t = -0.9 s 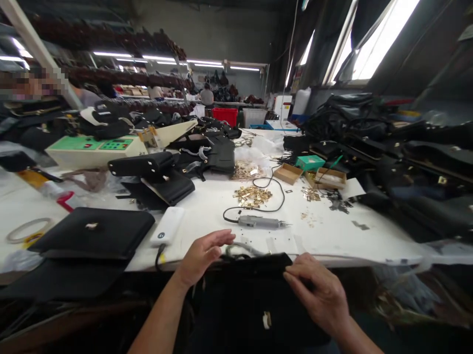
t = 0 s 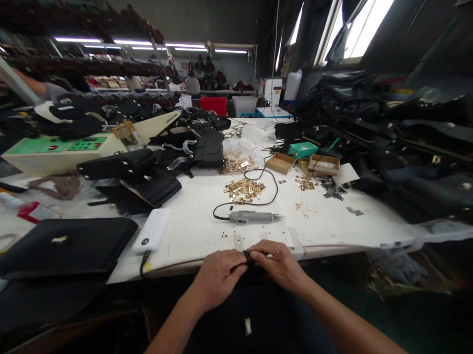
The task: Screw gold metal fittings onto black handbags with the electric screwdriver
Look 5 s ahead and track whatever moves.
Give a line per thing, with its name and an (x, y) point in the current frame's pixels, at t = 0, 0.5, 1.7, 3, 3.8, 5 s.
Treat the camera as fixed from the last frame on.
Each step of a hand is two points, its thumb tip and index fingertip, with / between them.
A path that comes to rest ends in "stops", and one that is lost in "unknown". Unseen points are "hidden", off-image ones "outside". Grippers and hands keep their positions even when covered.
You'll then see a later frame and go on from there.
black handbag with gold clasp: (248, 315) (252, 304) (243, 293) (243, 314) stops
left hand: (245, 266)/(246, 272) (237, 257)/(239, 259) (237, 251)/(237, 252) (238, 246)/(238, 250) (239, 244)/(239, 245) (236, 240)/(239, 246)
right hand: (251, 254)/(246, 256) (314, 264)/(308, 260) (240, 211)/(237, 213) (242, 240)/(237, 237) (239, 239)/(236, 236) (240, 237)/(237, 233)

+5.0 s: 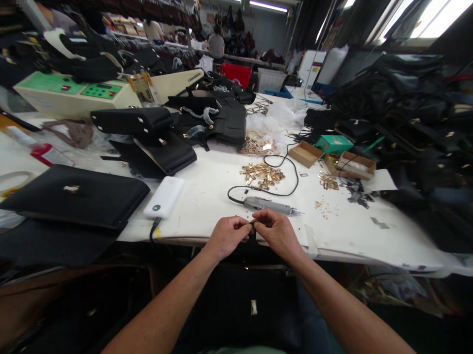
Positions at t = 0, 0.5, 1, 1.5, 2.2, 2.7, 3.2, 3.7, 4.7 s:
left hand: (252, 227)/(253, 233) (252, 230)/(252, 235) (252, 230)/(253, 235) (253, 229)/(253, 234) (251, 236)/(252, 222) (254, 240)/(256, 242) (255, 239)/(254, 241) (256, 239)/(257, 237) (256, 239)/(257, 237)

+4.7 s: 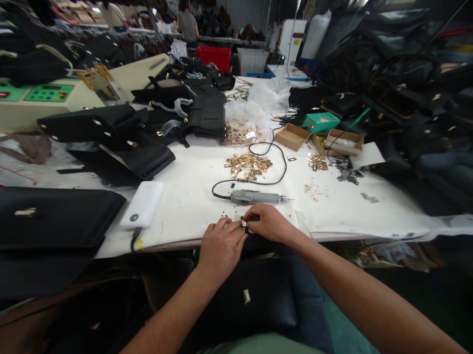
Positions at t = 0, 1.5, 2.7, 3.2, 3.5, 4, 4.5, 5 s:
black handbag with gold clasp: (249, 291) (258, 246) (247, 290) stops
right hand: (252, 224)/(245, 223) (313, 167)/(310, 163) (244, 217)/(242, 219) (244, 219)/(240, 221) (243, 219)/(240, 221) (248, 218)/(244, 217) stops

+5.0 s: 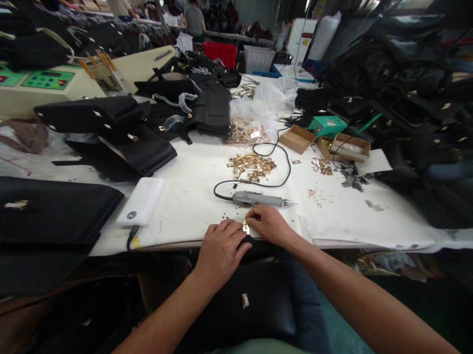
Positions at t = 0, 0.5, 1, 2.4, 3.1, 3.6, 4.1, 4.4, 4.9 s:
black handbag with gold clasp: (248, 296) (248, 294) (248, 294) (264, 265) (264, 262) (265, 262) (251, 287) (247, 299) (245, 299)
gray electric screwdriver: (259, 200) (259, 200) (259, 200) (376, 175) (373, 174) (371, 174) (345, 181) (295, 199) (285, 201)
right hand: (249, 220)/(246, 223) (250, 226)/(247, 223) (252, 230)/(246, 223) (363, 164)/(359, 172) (361, 162)/(358, 171) (360, 162)/(356, 172) (336, 167)/(330, 176) (287, 187)/(286, 197) (275, 191)/(275, 201)

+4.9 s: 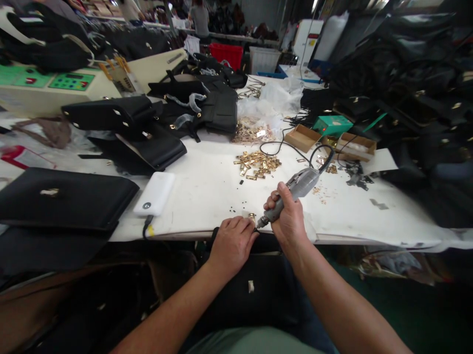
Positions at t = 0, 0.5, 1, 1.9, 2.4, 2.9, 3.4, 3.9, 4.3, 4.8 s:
gray electric screwdriver: (290, 194) (291, 195) (291, 195) (289, 195) (295, 191) (277, 180) (271, 183) (257, 183) (263, 180) (294, 193)
right hand: (281, 183)/(281, 194) (281, 184)/(280, 195) (282, 184)/(281, 195) (280, 184)/(280, 197) (287, 178)/(287, 189) (260, 177)/(260, 188) (249, 185)/(253, 195) (240, 191)/(247, 201) (244, 185)/(249, 198) (277, 187)/(274, 208)

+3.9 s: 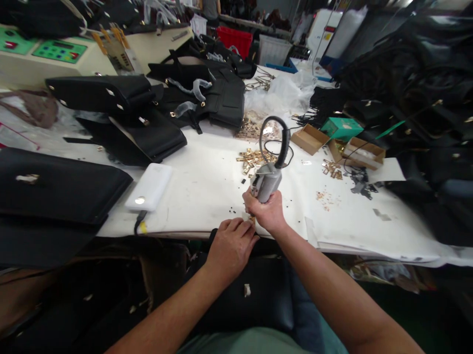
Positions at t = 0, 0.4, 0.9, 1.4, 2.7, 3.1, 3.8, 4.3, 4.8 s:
gray electric screwdriver: (264, 187) (272, 184) (308, 203) (299, 203) (291, 196) (290, 196) (294, 195) (301, 197) (299, 198)
right hand: (244, 194)/(251, 205) (251, 188)/(254, 202) (289, 196)/(283, 217) (278, 200)/(275, 214) (271, 194)/(267, 210) (267, 197)/(266, 213) (273, 193)/(272, 207) (286, 190)/(282, 206) (282, 192)/(280, 207)

